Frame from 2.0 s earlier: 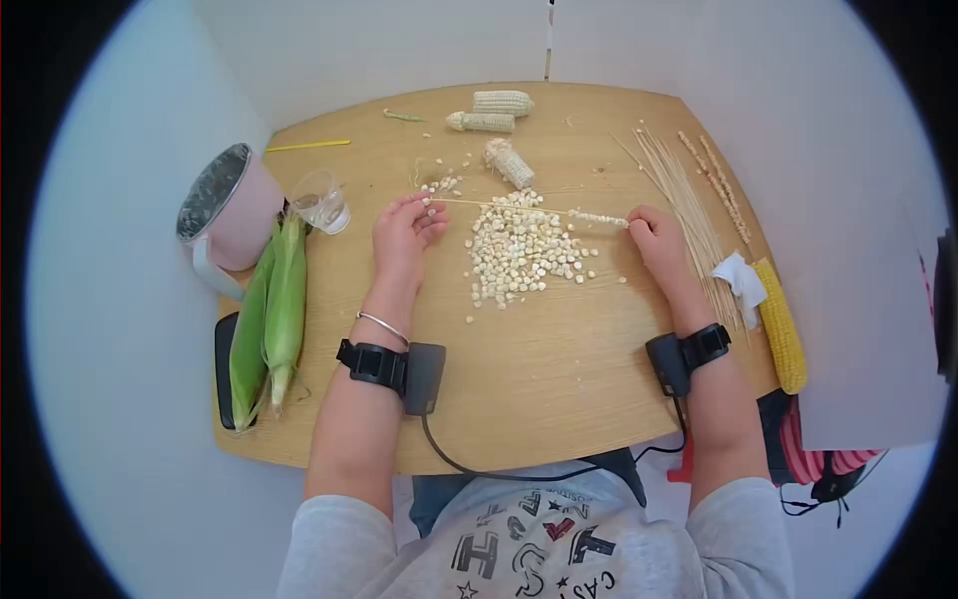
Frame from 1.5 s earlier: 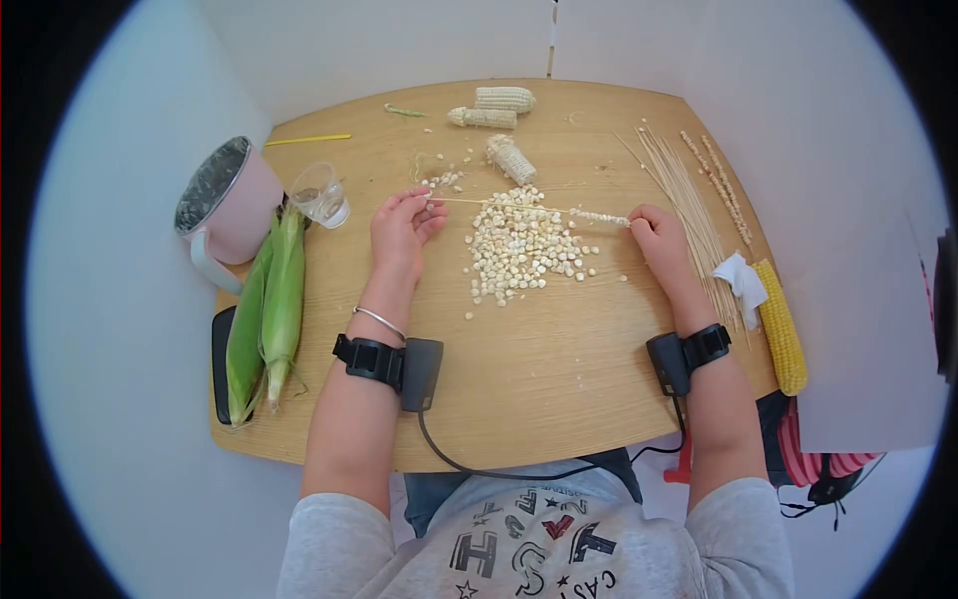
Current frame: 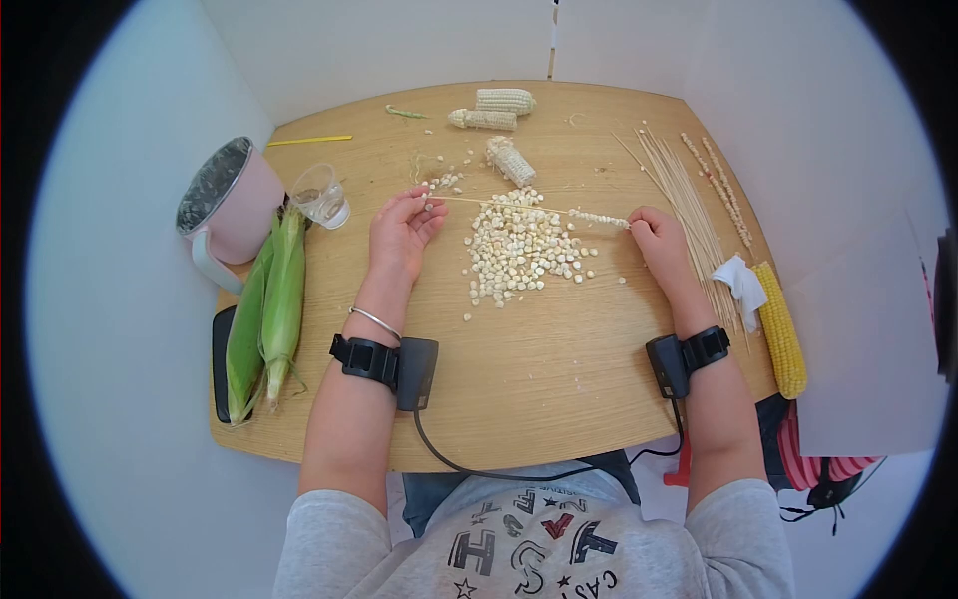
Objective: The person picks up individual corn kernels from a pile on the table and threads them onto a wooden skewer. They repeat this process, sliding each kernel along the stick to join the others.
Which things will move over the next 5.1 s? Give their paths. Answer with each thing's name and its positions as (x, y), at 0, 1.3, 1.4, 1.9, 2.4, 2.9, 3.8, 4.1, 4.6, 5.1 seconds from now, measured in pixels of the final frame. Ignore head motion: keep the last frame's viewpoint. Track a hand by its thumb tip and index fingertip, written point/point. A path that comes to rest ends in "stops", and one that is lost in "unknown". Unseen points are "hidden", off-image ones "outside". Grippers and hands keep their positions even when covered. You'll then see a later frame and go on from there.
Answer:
wooden skewer with threaded corn kernels: (542, 210) (546, 209) (546, 209) (543, 205) (523, 213) (501, 230) (538, 188) (536, 193) (535, 194) (543, 196)
left hand: (419, 199)/(423, 189) (428, 198)/(433, 189) (429, 197)/(434, 188) (427, 190)/(431, 183) (474, 203)/(477, 197) (529, 237)/(527, 227) (491, 231)/(497, 212) (508, 242)/(520, 208) (504, 246)/(510, 235) (509, 234)/(508, 225)
right hand: (639, 224)/(632, 228) (639, 224)/(632, 226) (639, 223)/(633, 226) (638, 224)/(631, 227) (624, 232)/(619, 232) (605, 244)/(601, 245) (635, 223)/(628, 227) stops

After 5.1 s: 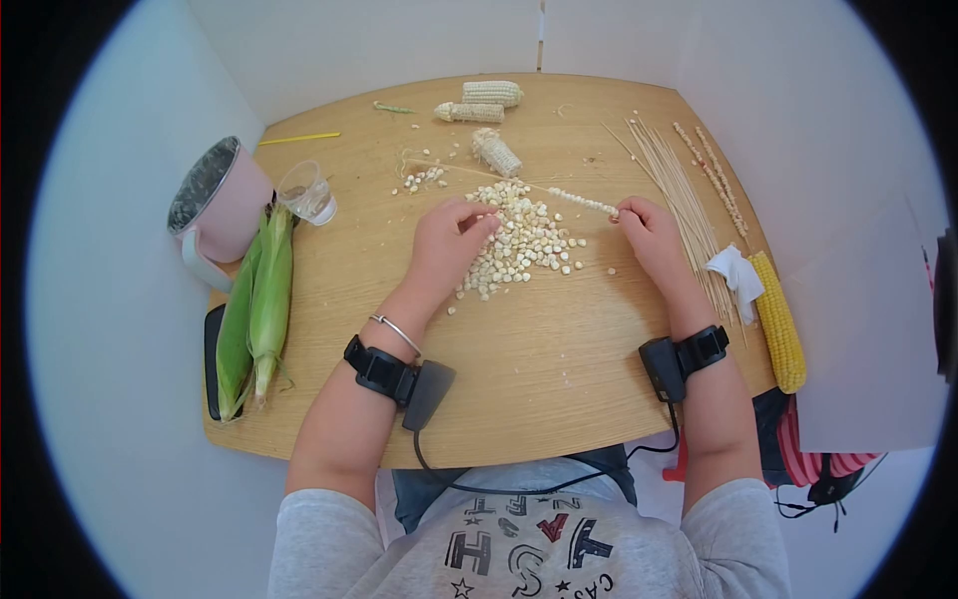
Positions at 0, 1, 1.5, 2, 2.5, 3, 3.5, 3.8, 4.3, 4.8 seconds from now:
wooden skewer with threaded corn kernels: (530, 187) (547, 191) (546, 197) (542, 197) (550, 185) (550, 188) (544, 196) (547, 195) (555, 195) (556, 193)
left hand: (494, 225)/(493, 216) (432, 201)/(433, 188) (437, 195)/(438, 188) (429, 190)/(438, 188) (431, 201)/(438, 183) stops

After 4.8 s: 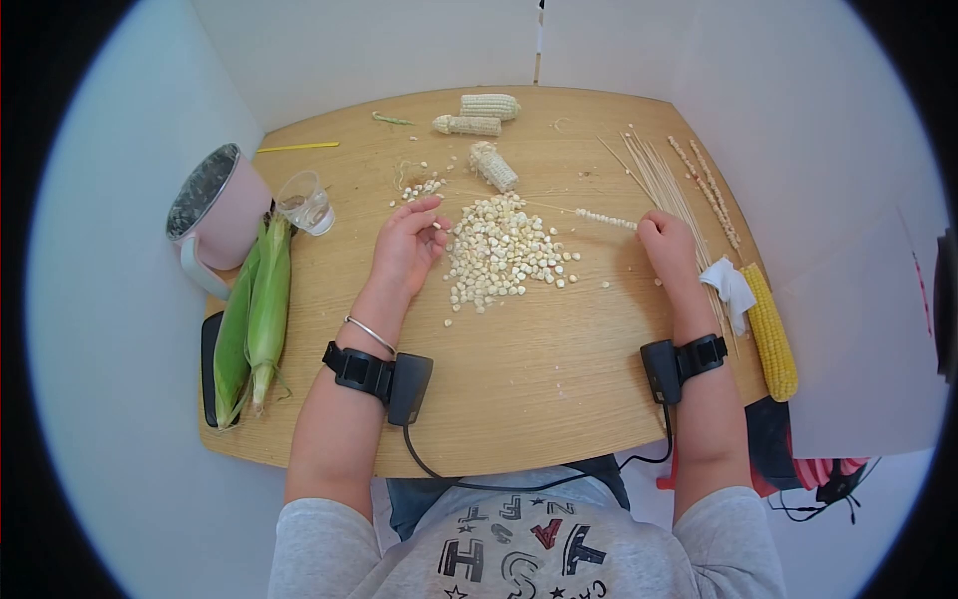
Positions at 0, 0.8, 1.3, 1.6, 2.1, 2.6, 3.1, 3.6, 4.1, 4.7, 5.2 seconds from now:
wooden skewer with threaded corn kernels: (551, 207) (541, 214) stops
white corn kernel: (436, 225) (431, 207) (430, 210) (430, 211) (428, 214) (429, 213) (428, 214) (430, 218) (431, 219) (430, 204) (431, 200)

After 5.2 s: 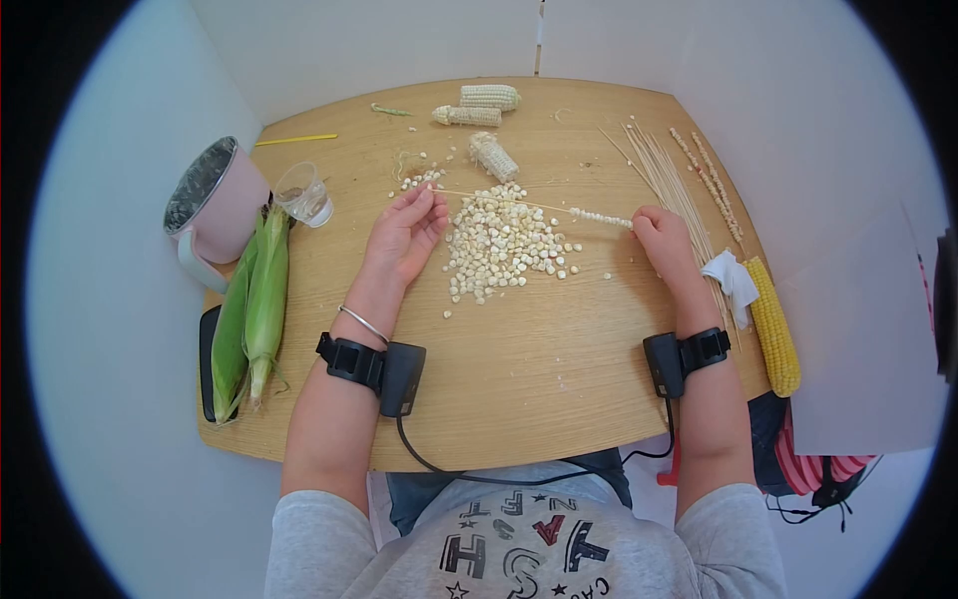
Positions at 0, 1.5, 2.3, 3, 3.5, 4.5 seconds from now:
wooden skewer with threaded corn kernels: (542, 207) (495, 215) (516, 194) (516, 193) (518, 193) (520, 208)
left hand: (425, 193)/(431, 186) (499, 221)/(501, 214) (450, 225)/(454, 199) (484, 236)/(493, 204) (471, 215)/(474, 205) (402, 198)/(409, 188)
right hand: (640, 222)/(636, 228) (600, 235)/(595, 237) (613, 224)/(610, 225) (611, 223)/(609, 226) (613, 224)/(611, 226) (625, 226)/(622, 229)

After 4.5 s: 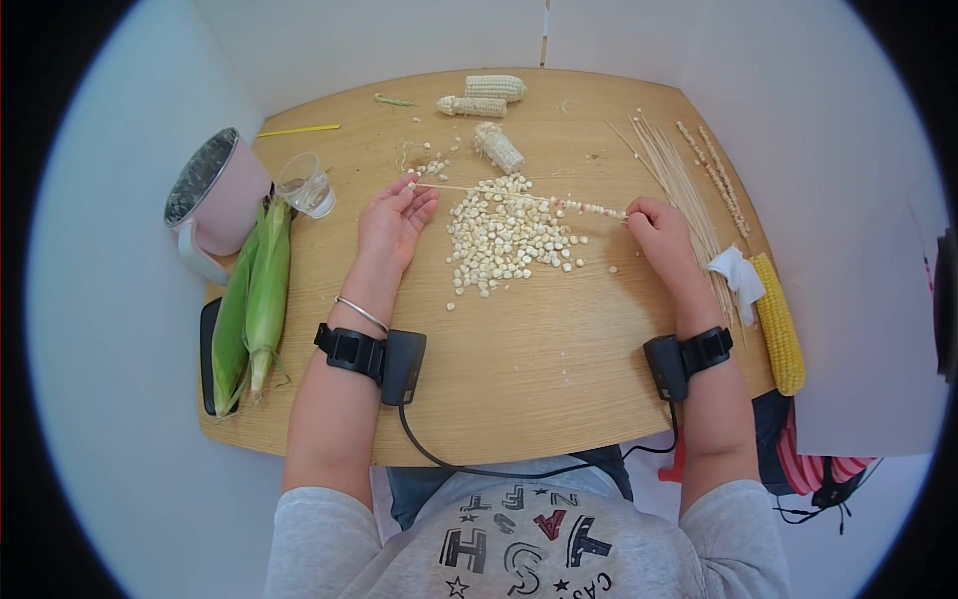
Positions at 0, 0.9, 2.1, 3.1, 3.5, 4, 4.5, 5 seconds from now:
wooden skewer with threaded corn kernels: (527, 198) hidden (526, 191) (495, 202) (486, 205) (522, 182) (520, 191) (520, 192)
left hand: (408, 186)/(415, 177) (411, 188)/(417, 176) (409, 183)/(417, 174) (478, 200)/(487, 194) (500, 214)/(506, 204) (486, 234)/(491, 227) (497, 249)/(501, 234) (471, 202)/(473, 198)

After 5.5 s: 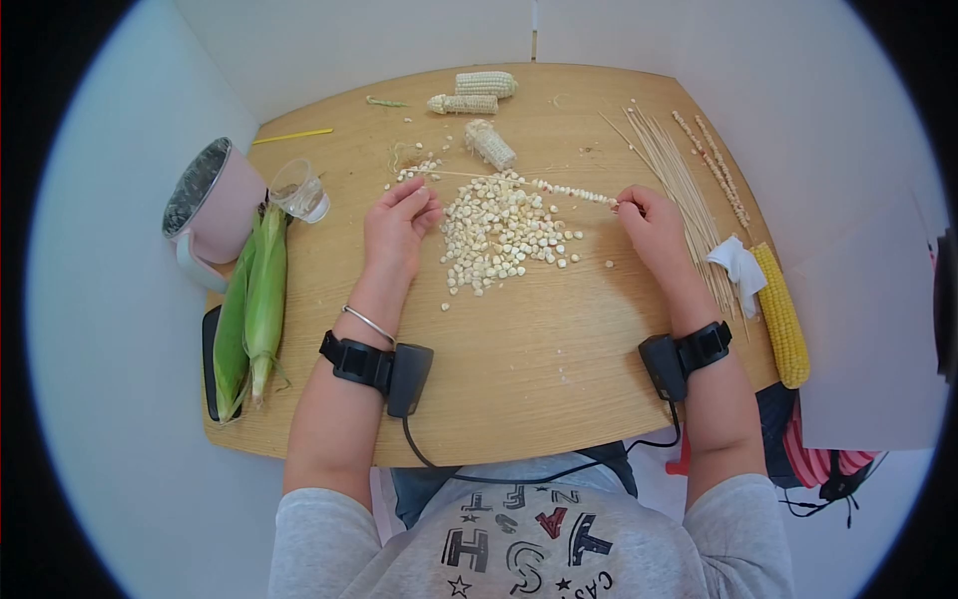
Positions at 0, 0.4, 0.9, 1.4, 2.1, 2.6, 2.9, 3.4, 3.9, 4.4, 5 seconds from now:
wooden skewer with threaded corn kernels: (521, 181) (525, 194) (525, 194) (525, 193) (524, 193) (526, 195) (527, 195) (523, 191) (523, 190) (487, 199) (476, 202)
left hand: (422, 192)/(423, 180) (412, 196)/(411, 182) (408, 192)/(411, 181) (404, 192)/(409, 180) (403, 193)/(406, 181) (405, 192)/(409, 182) (406, 193)/(412, 183) (402, 183)/(411, 179) (406, 182)/(413, 176) (462, 201)/(468, 192) (484, 208)/(487, 201)

